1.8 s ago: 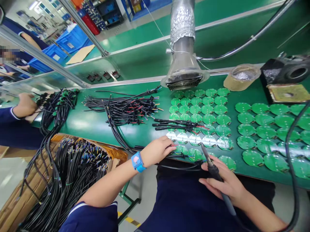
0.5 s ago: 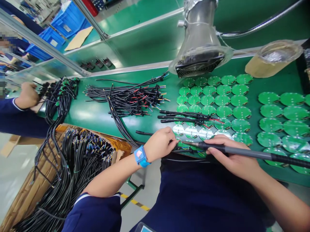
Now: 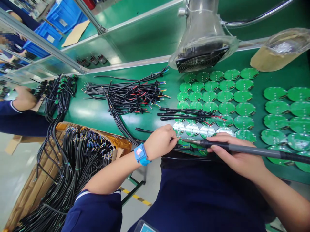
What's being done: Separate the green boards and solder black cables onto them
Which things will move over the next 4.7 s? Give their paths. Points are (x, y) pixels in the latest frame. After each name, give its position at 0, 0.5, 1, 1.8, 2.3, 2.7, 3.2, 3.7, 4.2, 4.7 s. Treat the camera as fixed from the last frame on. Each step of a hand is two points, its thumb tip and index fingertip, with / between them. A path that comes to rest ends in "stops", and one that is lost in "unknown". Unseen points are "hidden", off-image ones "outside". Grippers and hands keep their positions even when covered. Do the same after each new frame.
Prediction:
soldering iron: (229, 147) (233, 146) (229, 146) (261, 157) (282, 167) (278, 162) (257, 155) (253, 154) stops
short black cable: hidden hidden hidden hidden (190, 117) (203, 111) (172, 136) (173, 136) (172, 138) (172, 138)
left hand: (178, 139)/(176, 143) (178, 139)/(179, 141) (179, 140)/(178, 142) (178, 140)/(178, 142) (204, 125)/(203, 120) (211, 117)/(215, 117) (194, 142)/(192, 145) stops
right hand: (214, 147)/(209, 141) (217, 145)/(217, 141) (212, 144)/(211, 141) (241, 152)/(245, 146) (254, 158)/(274, 150) (252, 155)/(256, 146) (237, 147)/(232, 147) (235, 147)/(230, 146) (234, 149)/(230, 147) (236, 147)/(232, 146)

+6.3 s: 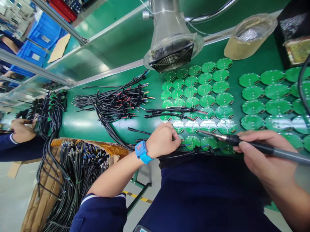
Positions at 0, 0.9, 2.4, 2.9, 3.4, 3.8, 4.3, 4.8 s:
soldering iron: (262, 148) (263, 146) (259, 150) (260, 148) (257, 149) (282, 155) (258, 153) (256, 152)
left hand: (180, 139)/(177, 144) (195, 141)/(193, 142) (196, 141)/(192, 143) (195, 142)/(194, 144) stops
right hand: (237, 144)/(243, 140) (237, 141)/(240, 142) (232, 146)/(236, 146) (233, 143)/(238, 143) (232, 145)/(236, 145) (256, 147)/(260, 147) (230, 149)/(234, 146) (232, 149)/(235, 146)

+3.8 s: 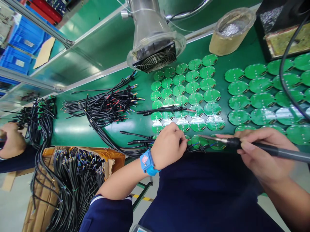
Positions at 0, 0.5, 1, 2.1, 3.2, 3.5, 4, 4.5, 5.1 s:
soldering iron: (264, 149) (243, 148) (242, 147) (274, 156) (277, 158) (282, 159) (274, 157) (276, 157) (274, 155)
short black cable: (164, 110) (164, 110) (164, 110) (164, 111) (182, 139) (182, 140) (182, 140) (182, 140) hidden
short black cable: (164, 111) (164, 111) (164, 111) (163, 112) (167, 129) stops
left hand: (186, 140)/(185, 143) (186, 140)/(186, 142) (185, 140)/(186, 143) (192, 110)/(188, 110) (202, 139)/(201, 143) (201, 140)/(201, 143) (201, 140)/(201, 143) (201, 140)/(199, 143) (174, 138)/(177, 137)
right hand: (240, 143)/(245, 142) (219, 146)/(221, 142) (220, 145)/(223, 143) (243, 149)/(258, 145) (242, 154)/(252, 152) (247, 154)/(258, 152) (241, 151)/(251, 149) (244, 152)/(254, 150) (245, 150)/(260, 145)

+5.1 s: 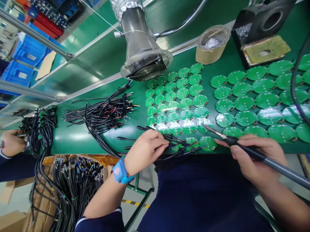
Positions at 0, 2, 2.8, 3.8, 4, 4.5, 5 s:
soldering iron: (254, 154) (285, 169) (285, 165) (306, 160) (302, 162) (286, 162) outside
short black cable: (161, 135) (185, 143) stops
left hand: (166, 142)/(169, 141) (213, 144)/(210, 144) (212, 142)/(209, 145) stops
right hand: (231, 150)/(242, 145) (251, 159)/(263, 159) (251, 156)/(261, 155) (271, 148)/(286, 148) (262, 151)/(276, 150) (251, 155)/(260, 152) (273, 152)/(287, 151)

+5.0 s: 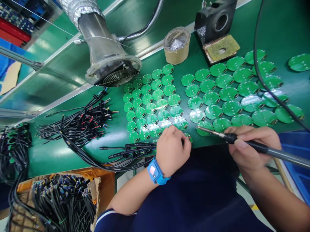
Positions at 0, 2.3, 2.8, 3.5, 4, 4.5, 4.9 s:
soldering iron: (259, 148) hidden hidden (187, 137) (185, 138) (186, 148) (158, 177)
long black cables with yellow and blue tips: (86, 107) (86, 107) (89, 97) (7, 95) (114, 133) (101, 139) (101, 139)
long black cable: hidden hidden hidden hidden (81, 147) (74, 159) (87, 166)
left hand: (186, 138)/(185, 142) (51, 106)/(48, 104) (82, 97)/(82, 93) outside (121, 134)/(115, 120) (119, 146)/(122, 143) (126, 155)/(129, 151)

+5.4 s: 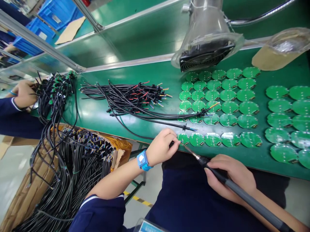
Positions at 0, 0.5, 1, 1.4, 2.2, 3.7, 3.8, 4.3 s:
soldering iron: (223, 179) (220, 179) (219, 181) (222, 179) (225, 174) (221, 166) (220, 167) (251, 168)
right hand: (207, 169)/(208, 166) (205, 168)/(205, 165) (204, 169)/(204, 165) (204, 167)/(205, 163) (205, 162)/(209, 159) (204, 157)/(207, 154) (203, 158)/(206, 155) (231, 161)/(236, 157)

